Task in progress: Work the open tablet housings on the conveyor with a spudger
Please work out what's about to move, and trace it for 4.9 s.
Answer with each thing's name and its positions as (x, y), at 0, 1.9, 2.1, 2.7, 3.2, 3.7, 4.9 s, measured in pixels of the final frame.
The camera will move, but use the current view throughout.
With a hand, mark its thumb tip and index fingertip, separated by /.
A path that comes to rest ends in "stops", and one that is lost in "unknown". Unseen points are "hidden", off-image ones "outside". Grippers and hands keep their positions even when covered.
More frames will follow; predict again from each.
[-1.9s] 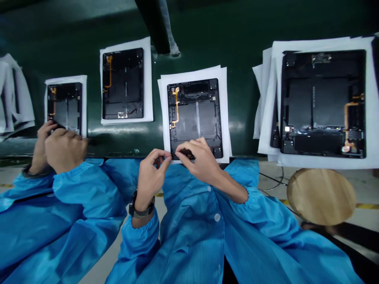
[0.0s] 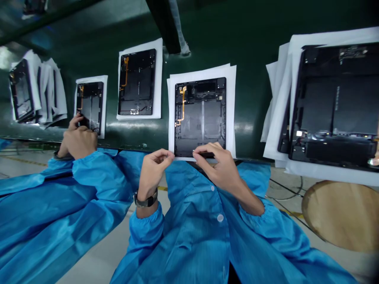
black spudger: (205, 154) (226, 141) (223, 143) (210, 154) (206, 153) stops
right hand: (195, 154)/(193, 156) (208, 144)/(212, 140) (206, 143)/(210, 143) (198, 153)/(197, 155) (192, 152)/(190, 155) stops

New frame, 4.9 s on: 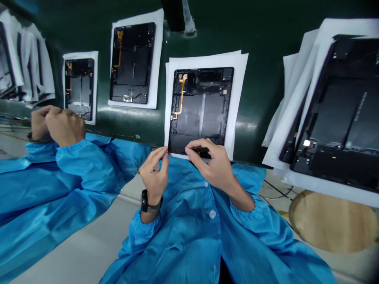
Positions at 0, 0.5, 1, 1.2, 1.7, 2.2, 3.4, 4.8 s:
black spudger: (200, 150) (202, 149) (210, 150) (208, 151) (207, 150) (205, 144) hidden (189, 131)
left hand: (167, 154)/(169, 148) (161, 154)/(161, 149) (168, 145)/(169, 154) (168, 145)/(168, 153) (169, 145)/(169, 152) (167, 146)/(169, 152) (168, 144)/(169, 149) (170, 144)/(170, 150)
right hand: (187, 150)/(185, 151) (186, 150)/(188, 150) (194, 151)/(197, 154) (194, 151)/(195, 154) (193, 151)/(195, 154) (193, 146)/(189, 150) (173, 150)/(183, 152) (182, 135)/(192, 139)

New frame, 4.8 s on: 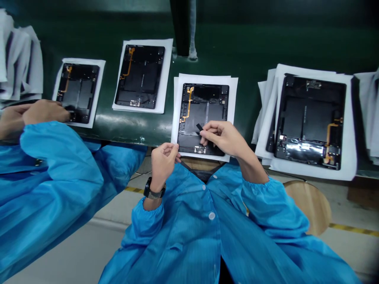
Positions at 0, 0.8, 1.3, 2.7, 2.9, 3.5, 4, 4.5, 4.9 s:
black spudger: (201, 130) (196, 139) (194, 141) hidden hidden hidden hidden hidden hidden
left hand: (180, 144)/(178, 150) (188, 160)/(188, 148) (186, 161)/(188, 148) (184, 161)/(187, 148) stops
right hand: (197, 133)/(202, 138) (184, 139)/(186, 140) (185, 141)/(186, 144) (187, 142)/(186, 147) stops

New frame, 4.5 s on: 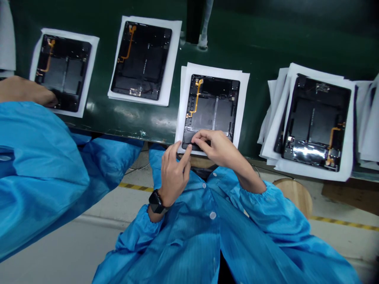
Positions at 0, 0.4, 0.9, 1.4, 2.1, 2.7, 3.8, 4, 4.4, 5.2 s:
left hand: (187, 159)/(192, 145) (186, 159)/(192, 146) (185, 157)/(189, 144) (185, 160)/(194, 146) (189, 159)/(199, 147) stops
right hand: (195, 139)/(192, 144) (195, 141)/(194, 146) (199, 141)/(197, 147) (205, 143)/(203, 148) (209, 144)/(206, 148) (207, 154)/(201, 155) stops

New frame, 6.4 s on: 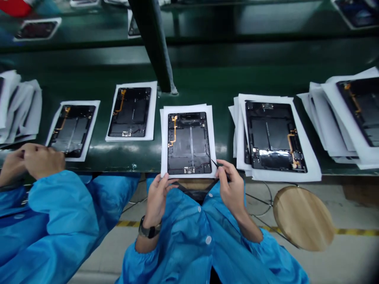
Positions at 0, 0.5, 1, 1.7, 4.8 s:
open black tablet housing on white foam sheet: (274, 136) (274, 136) (274, 136) (274, 140) (209, 154)
left hand: (170, 173)/(171, 174) (186, 176)/(185, 179) (258, 167)/(249, 174) (274, 170)/(262, 183) unknown
right hand: (221, 168)/(217, 161) (280, 177)/(280, 159) (333, 175)/(315, 166) (311, 162)/(304, 164) (241, 100)/(239, 105)

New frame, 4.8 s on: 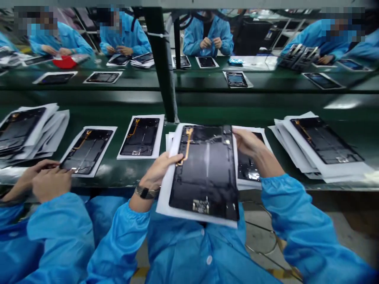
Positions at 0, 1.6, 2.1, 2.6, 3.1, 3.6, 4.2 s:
black spudger: hidden hidden hidden hidden hidden (208, 174) (187, 183)
open black tablet housing on white foam sheet: (204, 170) (188, 158) (190, 158) (187, 160) stops
right hand: (224, 128)/(223, 131) (203, 146)/(204, 146) (207, 148)/(206, 147) (217, 152)/(214, 149) (212, 164)/(209, 162) (207, 171)/(203, 171) (184, 183)/(178, 184)

